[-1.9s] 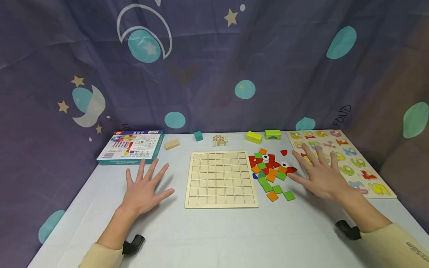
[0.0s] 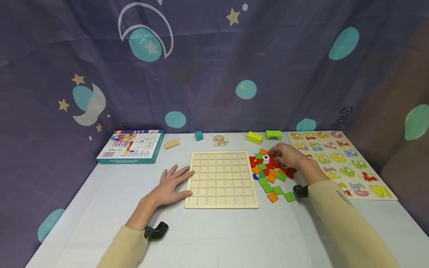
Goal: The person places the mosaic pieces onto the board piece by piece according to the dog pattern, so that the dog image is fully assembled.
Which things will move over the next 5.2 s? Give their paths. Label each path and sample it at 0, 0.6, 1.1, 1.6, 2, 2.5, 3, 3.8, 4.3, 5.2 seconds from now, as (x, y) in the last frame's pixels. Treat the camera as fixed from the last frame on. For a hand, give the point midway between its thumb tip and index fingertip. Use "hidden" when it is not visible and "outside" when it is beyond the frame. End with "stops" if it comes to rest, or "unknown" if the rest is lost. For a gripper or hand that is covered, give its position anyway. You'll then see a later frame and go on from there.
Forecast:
red quarter-circle mosaic tile: (272, 157) (273, 158) (244, 156) (218, 155) (207, 155) stops
right hand: (277, 158) (276, 155) (248, 152) (224, 151) (211, 152) (210, 156) (210, 157) (211, 155) (234, 147) (268, 152)

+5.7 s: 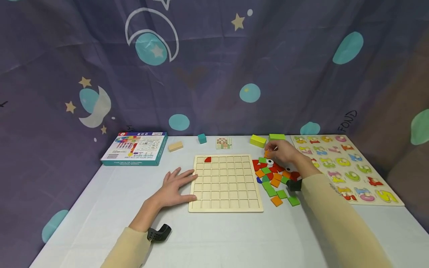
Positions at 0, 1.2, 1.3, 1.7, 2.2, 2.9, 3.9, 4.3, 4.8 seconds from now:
orange square mosaic tile: (267, 154) (226, 156) (223, 156) (216, 158) stops
right hand: (273, 153) (230, 153) (227, 154) (221, 156) (220, 158) (231, 153) (262, 161) (261, 163) (260, 158)

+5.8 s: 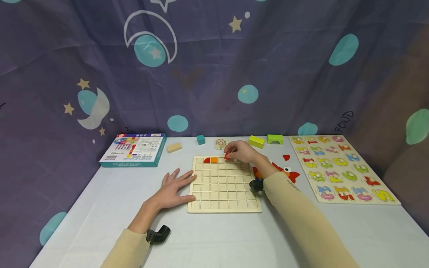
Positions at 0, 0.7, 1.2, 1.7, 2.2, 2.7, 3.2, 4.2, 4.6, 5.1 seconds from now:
right hand: (232, 155) (225, 159) (225, 161) (226, 160) (242, 154) (263, 154) (275, 158) (281, 169) (277, 170) (276, 171)

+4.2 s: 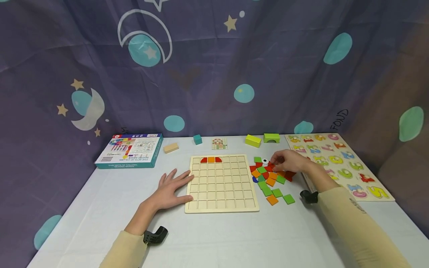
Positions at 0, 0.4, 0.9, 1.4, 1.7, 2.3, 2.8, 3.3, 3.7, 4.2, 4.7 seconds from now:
red quarter-circle mosaic tile: (269, 169) (269, 169) (268, 167) (268, 162) (259, 162) (231, 161) (215, 164) (200, 164) (196, 166) stops
right hand: (278, 167) (273, 169) (273, 170) (271, 164) (263, 162) (236, 160) (220, 162) (205, 161) (201, 164) (201, 166) (211, 161)

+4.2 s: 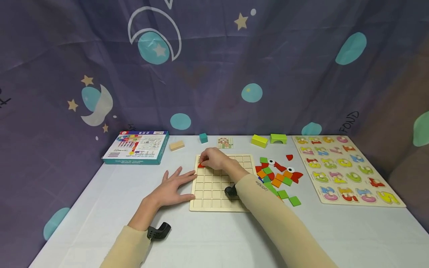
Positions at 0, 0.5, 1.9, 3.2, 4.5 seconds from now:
right hand: (206, 165) (217, 161) (274, 167) stops

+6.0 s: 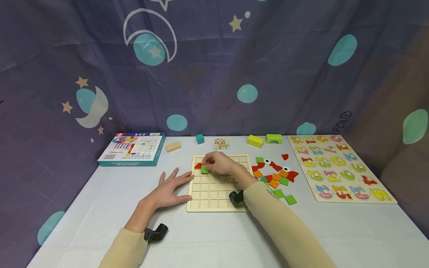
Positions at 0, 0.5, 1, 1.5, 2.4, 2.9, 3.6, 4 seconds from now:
right hand: (209, 167) (203, 169) (203, 172) (212, 165) (250, 160) (264, 162) (265, 166) (265, 167)

